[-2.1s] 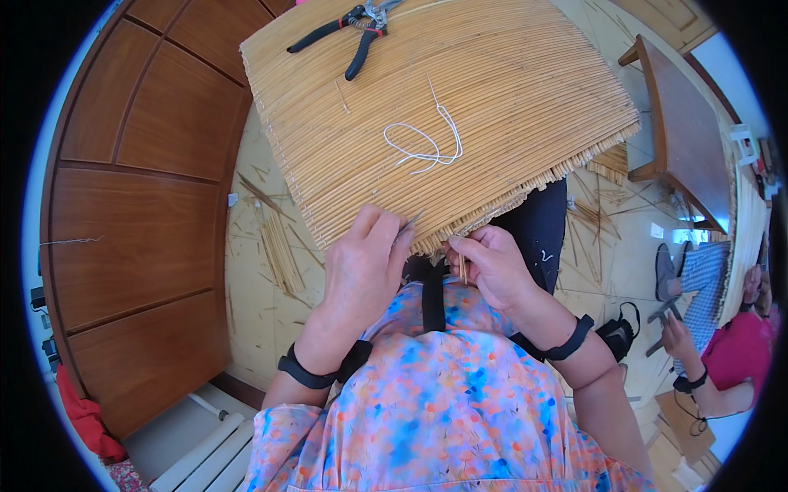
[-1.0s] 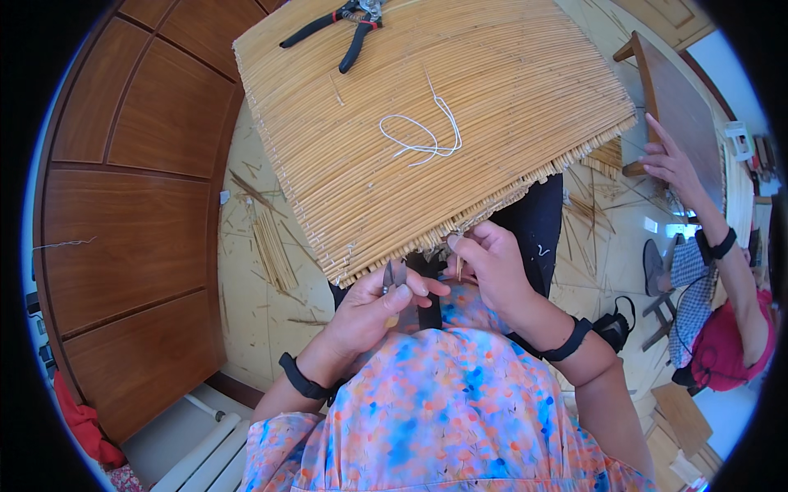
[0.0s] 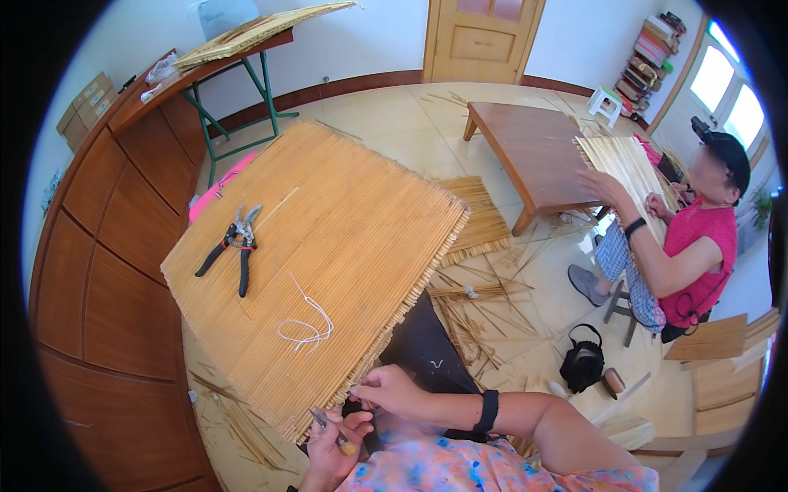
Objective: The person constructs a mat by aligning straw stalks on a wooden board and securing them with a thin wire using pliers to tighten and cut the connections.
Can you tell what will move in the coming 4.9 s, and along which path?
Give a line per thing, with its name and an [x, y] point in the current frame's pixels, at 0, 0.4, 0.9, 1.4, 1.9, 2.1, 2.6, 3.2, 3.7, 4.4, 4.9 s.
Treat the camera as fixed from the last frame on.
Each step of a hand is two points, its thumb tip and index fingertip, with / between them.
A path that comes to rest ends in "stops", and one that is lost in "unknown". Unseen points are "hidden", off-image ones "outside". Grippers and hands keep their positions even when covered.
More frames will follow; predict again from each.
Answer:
small thread snips: [331, 428] [335, 428] [340, 425] [331, 425] [292, 432] [285, 435] [230, 444] [208, 433] stops
left hand: [324, 422]/[333, 416] [333, 419]/[340, 414] [337, 416]/[345, 412] [329, 415]/[337, 412] [281, 422]/[290, 418] [273, 423]/[278, 418] [226, 434]/[230, 430] [210, 427]/[214, 427] [213, 423]/[215, 421] [215, 423]/[222, 423] [215, 426]/[222, 426]
right hand: [350, 388]/[353, 399] [355, 386]/[360, 387] [357, 391]/[366, 396] [406, 349]/[401, 350] [484, 234]/[468, 240] [467, 239]/[451, 245] [448, 317]/[443, 324] [435, 373]/[436, 374] [434, 366]/[443, 371] [433, 331]/[432, 335] [427, 295]/[427, 302]

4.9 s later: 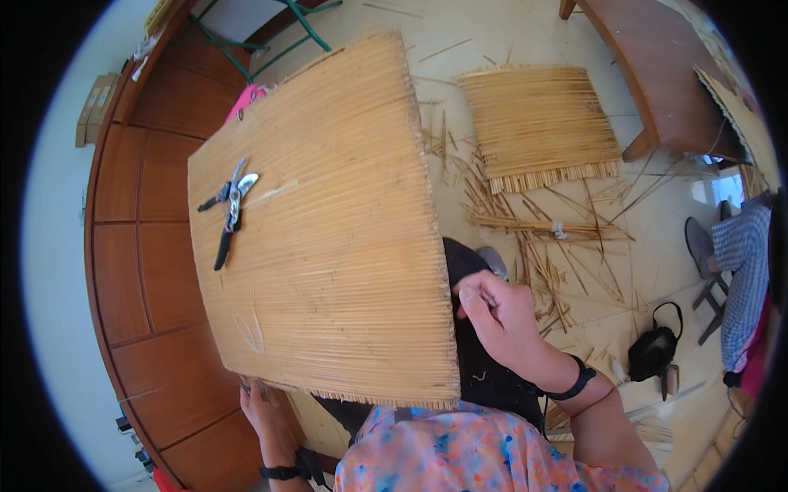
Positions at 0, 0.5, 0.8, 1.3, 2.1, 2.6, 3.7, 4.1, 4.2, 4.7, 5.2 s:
large woven straw mat: [326, 236] [313, 229] [313, 227] [316, 228] [318, 233] [321, 236] [319, 241] stops
right hand: [458, 296]/[461, 299] [436, 249]/[450, 263] [429, 182]/[433, 201] [425, 157]/[431, 182] [417, 101]/[413, 119] [420, 94]/[412, 109] [434, 123]/[426, 137] [447, 126]/[444, 119] [445, 136]/[441, 130] [456, 147]/[443, 150] [435, 166]/[436, 189]

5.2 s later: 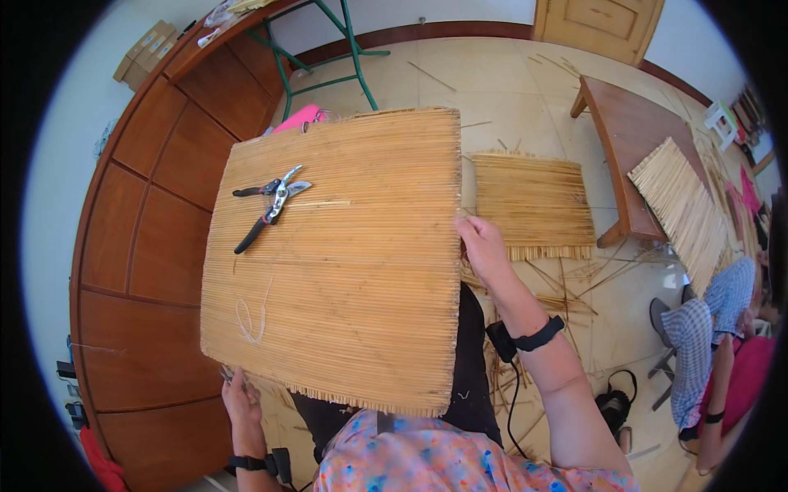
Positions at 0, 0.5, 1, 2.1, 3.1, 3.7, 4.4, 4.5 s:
large woven straw mat: [335, 258] [358, 260] [379, 252] [395, 256] [374, 254] stops
small thread snips: [229, 375] [240, 388] [173, 303] [261, 153] [219, 170] [225, 163] [262, 154] [259, 157]
left hand: [236, 368]/[236, 372] [250, 381]/[251, 386] [179, 297]/[185, 297] [256, 163]/[260, 162] [229, 176]/[229, 171] [228, 172]/[230, 170] [254, 167]/[260, 165] [254, 167]/[260, 162]
right hand: [454, 219]/[449, 237] [473, 219]/[465, 226] [485, 213]/[477, 220] [488, 213]/[505, 214] [287, 144]/[286, 137] [290, 149]/[284, 140] [289, 150]/[281, 148] [290, 148]/[280, 147]

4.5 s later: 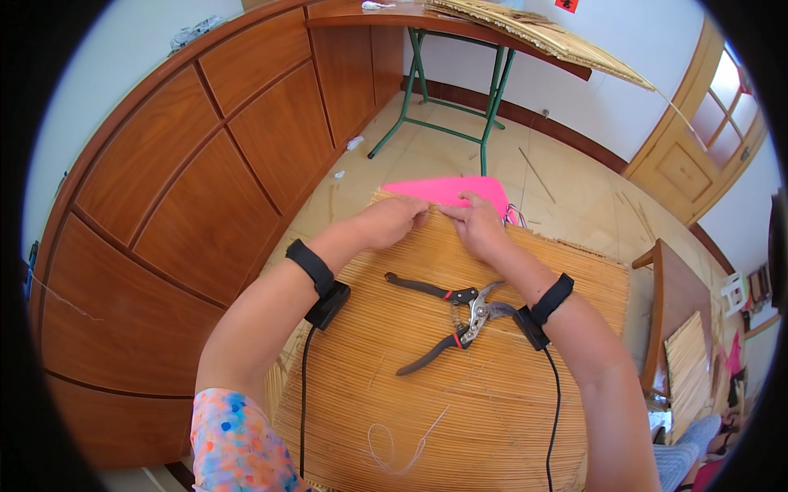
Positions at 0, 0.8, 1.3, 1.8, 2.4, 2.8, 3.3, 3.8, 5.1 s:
large woven straw mat: [453, 348] [447, 341] [447, 341] [453, 346] [452, 362] [439, 368] [463, 365] [471, 389] [488, 398]
small thread snips: [421, 212] [336, 209] [265, 337] [277, 371] [283, 438] [290, 462] [359, 478] outside outside
left hand: [409, 220]/[419, 218] [336, 224]/[342, 220] [277, 339]/[286, 346] [293, 385]/[302, 372] [308, 455]/[313, 429] [320, 473]/[320, 450] [384, 483]/[383, 459] outside outside/[377, 490]
right hand: [454, 219]/[441, 208] [529, 241]/[523, 216] [612, 408]/[613, 398] [590, 473]/[567, 467] [601, 446]/[594, 434] [620, 388]/[609, 376] [622, 356]/[606, 349] [596, 425]/[587, 416] [530, 473]/[521, 476]

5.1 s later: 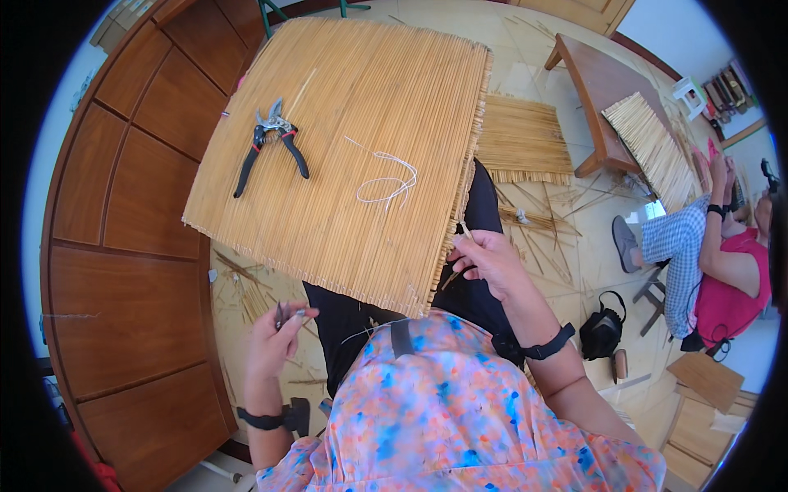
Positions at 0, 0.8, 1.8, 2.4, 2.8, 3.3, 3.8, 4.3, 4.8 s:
large woven straw mat: [351, 160] [352, 151] [341, 182] stops
small thread snips: [280, 317] [299, 272] [358, 317] [360, 317] [361, 319] [363, 322] [362, 341] [362, 347] [373, 335]
left hand: [301, 319]/[307, 306] [318, 265]/[314, 265] [395, 331]/[387, 309] [400, 320]/[388, 304] [401, 327]/[391, 309] [397, 330]/[396, 320] [393, 346]/[396, 344] [389, 344]/[398, 339] [390, 334]/[382, 324]
right hand: [457, 236]/[453, 247] [434, 288]/[428, 289] [420, 256]/[406, 263] [415, 259]/[403, 258] [418, 255]/[402, 261] [415, 257]/[397, 262] [417, 285]/[408, 293] [413, 323]/[411, 326] [406, 317]/[405, 325]

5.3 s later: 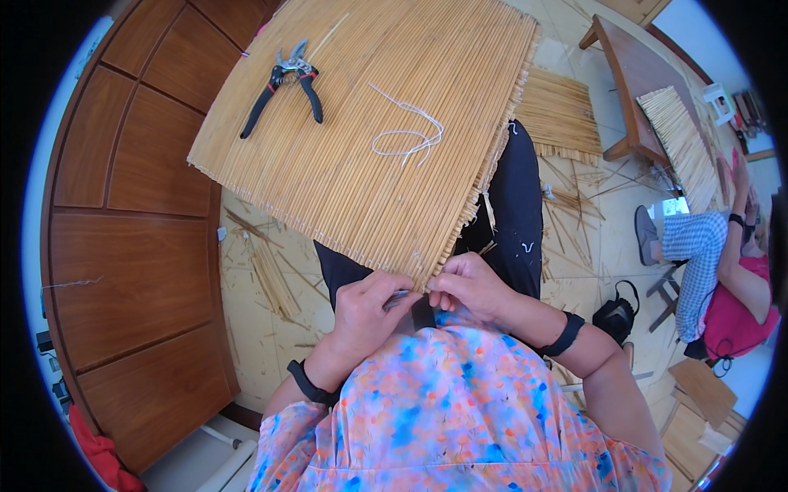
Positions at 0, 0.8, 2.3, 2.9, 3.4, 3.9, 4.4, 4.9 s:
large woven straw mat: [369, 133] [370, 109] [377, 110] [376, 104] [373, 106] [375, 103] [384, 101] [387, 100]
small thread snips: [396, 298] [397, 297] [370, 309] [372, 274] [394, 234] [446, 211] hidden hidden
left hand: [415, 297]/[407, 286] [419, 295]/[406, 286] [376, 291]/[367, 273] [376, 265]/[374, 242] [402, 247]/[393, 221] [436, 221]/[427, 210] [440, 214]/[439, 208] [440, 215]/[436, 211]
right hand: [429, 283]/[429, 296] [458, 218]/[451, 223] [496, 229]/[505, 216] [471, 214]/[475, 209] stops

